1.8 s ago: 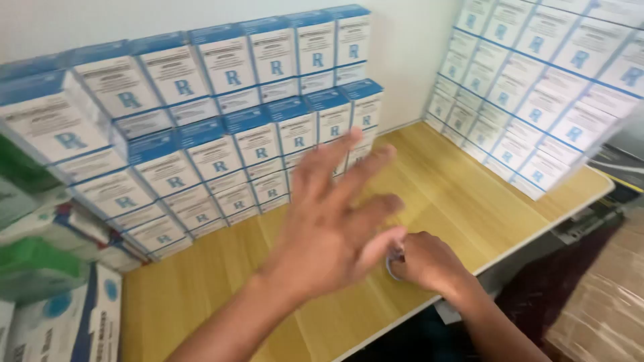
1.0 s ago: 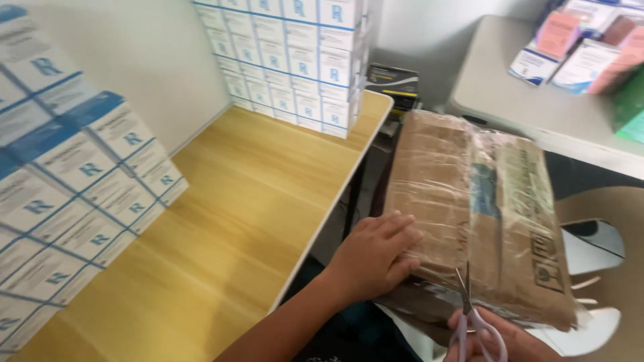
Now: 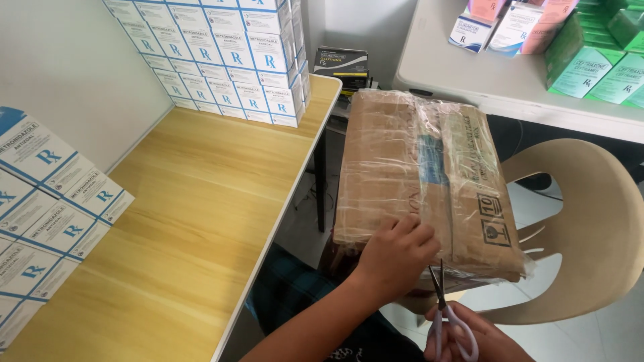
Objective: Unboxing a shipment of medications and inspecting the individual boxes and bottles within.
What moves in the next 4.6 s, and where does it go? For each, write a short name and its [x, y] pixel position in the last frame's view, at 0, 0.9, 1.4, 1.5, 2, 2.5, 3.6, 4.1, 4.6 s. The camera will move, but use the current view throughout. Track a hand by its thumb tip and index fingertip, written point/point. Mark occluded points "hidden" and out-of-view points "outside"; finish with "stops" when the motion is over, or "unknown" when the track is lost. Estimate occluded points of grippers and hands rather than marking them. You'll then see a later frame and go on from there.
lavender-handled scissors: [444, 310] [462, 314] [456, 299] [458, 300] [453, 313] [442, 316] [448, 312] [459, 303] [453, 284]
left hand: [426, 256]/[430, 247] [421, 272]/[416, 270] [411, 250]/[417, 244] [412, 245]/[423, 237] [426, 285]/[423, 260] [425, 282]/[417, 277] [420, 270]/[421, 273] [425, 284]/[421, 280] [427, 255]/[418, 242]
right hand: [458, 311]/[434, 314] [490, 342]/[456, 310] [481, 309]/[441, 307] [486, 311]/[445, 306] [479, 328]/[440, 322] [442, 347]/[427, 320] [464, 326]/[438, 319] [465, 333]/[445, 316] [474, 282]/[438, 295]

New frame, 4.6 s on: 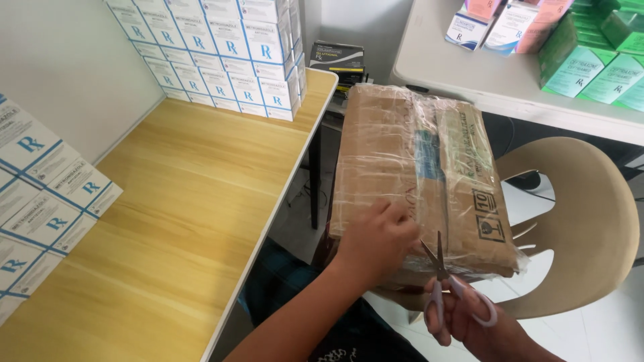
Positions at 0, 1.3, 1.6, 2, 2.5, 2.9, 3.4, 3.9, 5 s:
lavender-handled scissors: [445, 281] [436, 185] [441, 190] [441, 190] [442, 185] [439, 177] [440, 165] [444, 165] [429, 153]
taped brown cardboard carton: [420, 185] [415, 191] [417, 189] [417, 193] [419, 193] stops
left hand: [419, 251]/[411, 239] [410, 221]/[416, 192] [414, 214]/[416, 190] [420, 190]/[420, 173] [431, 192]/[423, 178] [430, 182]/[424, 172] [431, 165]/[423, 159] [426, 158]/[421, 151] [408, 152]/[398, 159]
right hand: [464, 279]/[430, 292] [447, 168]/[434, 196] [454, 181]/[443, 209] [454, 180]/[444, 206] [453, 173]/[438, 201] [452, 165]/[446, 201] [446, 151]/[443, 187] [445, 151]/[442, 173] [433, 161]/[444, 148]

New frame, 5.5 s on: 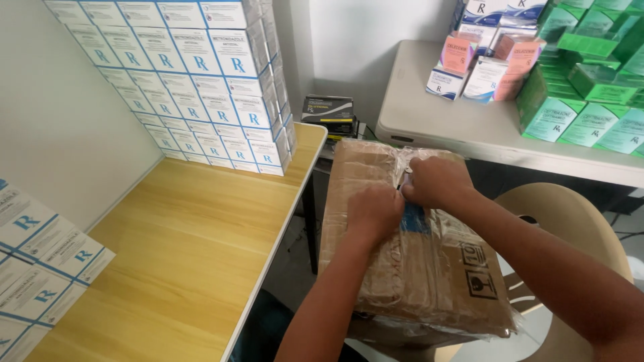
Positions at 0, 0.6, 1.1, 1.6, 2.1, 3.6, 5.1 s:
lavender-handled scissors: [404, 178] [406, 162] [443, 172] [443, 221] [433, 222] [434, 228] [430, 219]
left hand: [400, 191]/[390, 202] [396, 188]/[389, 198] [407, 237]/[402, 232] [391, 240]/[409, 230] [400, 227]/[402, 231] [407, 240]/[403, 236] [396, 237]/[396, 241]
right hand: [410, 184]/[420, 175] [406, 162]/[422, 178] [448, 190]/[442, 172] [463, 240]/[431, 219] [456, 235]/[419, 219] [454, 227]/[425, 225] [438, 225]/[414, 225]

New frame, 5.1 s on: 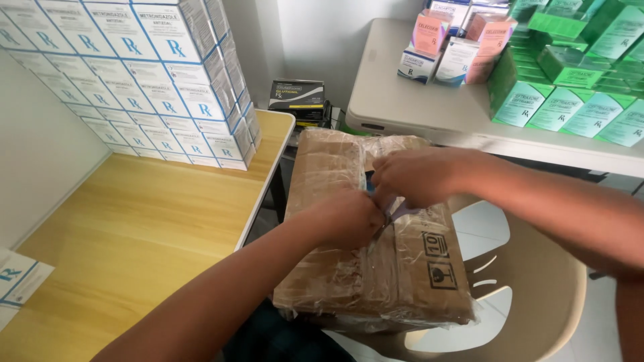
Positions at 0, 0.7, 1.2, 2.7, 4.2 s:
lavender-handled scissors: [393, 213] [382, 217] [377, 223] [383, 262] [368, 142]
left hand: [361, 231]/[363, 235] [359, 242]/[354, 240] [356, 236]/[360, 237] [337, 265]/[343, 266] [355, 160]/[352, 155]
right hand: [402, 219]/[377, 221] [398, 232]/[368, 206] [390, 235]/[368, 226] [397, 265]/[373, 261] [372, 159]/[383, 145]

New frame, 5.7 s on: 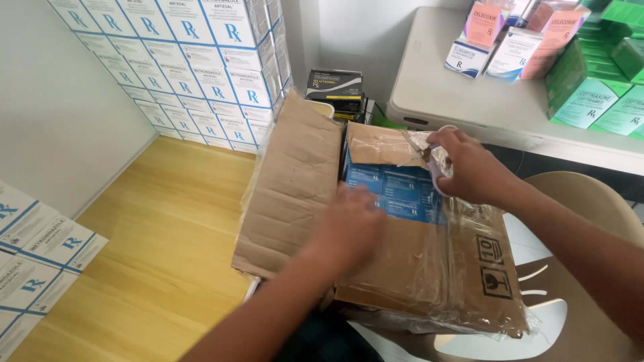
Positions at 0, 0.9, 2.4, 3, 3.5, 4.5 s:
lavender-handled scissors: [431, 156] [485, 113] [461, 127] [388, 114] [372, 120] [350, 147]
taped brown cardboard carton: [408, 226] [405, 225] [400, 224] [401, 223] [393, 226] [392, 227]
left hand: [373, 232]/[372, 223] [429, 243]/[443, 227] [403, 187]/[401, 163] [388, 129]/[385, 127] [365, 142]/[363, 130] [375, 167]/[375, 157]
right hand: [438, 181]/[430, 142] [469, 133]/[479, 122] [454, 143]/[449, 125] [414, 149]/[398, 120] [409, 143]/[421, 129] [479, 146]/[452, 125]

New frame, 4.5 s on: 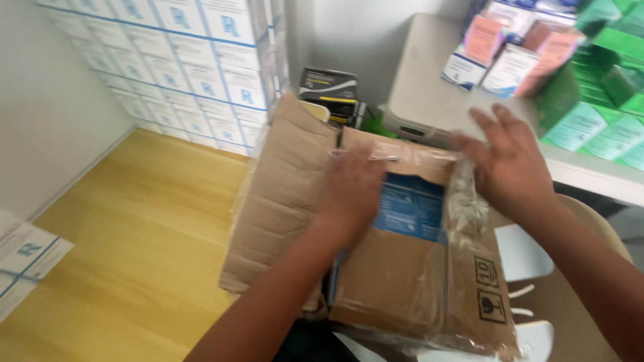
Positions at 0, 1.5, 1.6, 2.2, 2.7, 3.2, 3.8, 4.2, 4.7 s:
lavender-handled scissors: [358, 156] [349, 148] [349, 148] [349, 148] [349, 148] [349, 148] [360, 157] [357, 151] [397, 213]
left hand: [378, 175]/[379, 165] [405, 236]/[395, 238] [408, 237]/[396, 238] [415, 273]/[406, 272] [397, 237]/[387, 239] [398, 237]/[387, 241] [345, 169]/[340, 148] [346, 163]/[342, 161] [395, 212]/[397, 195]
right hand: [481, 159]/[456, 137] [480, 287]/[516, 292] [468, 269]/[497, 267] [447, 232]/[450, 229] [424, 360]/[424, 311] [433, 351]/[445, 348] [428, 318]/[424, 315] [429, 235]/[418, 222] [413, 230]/[400, 190]

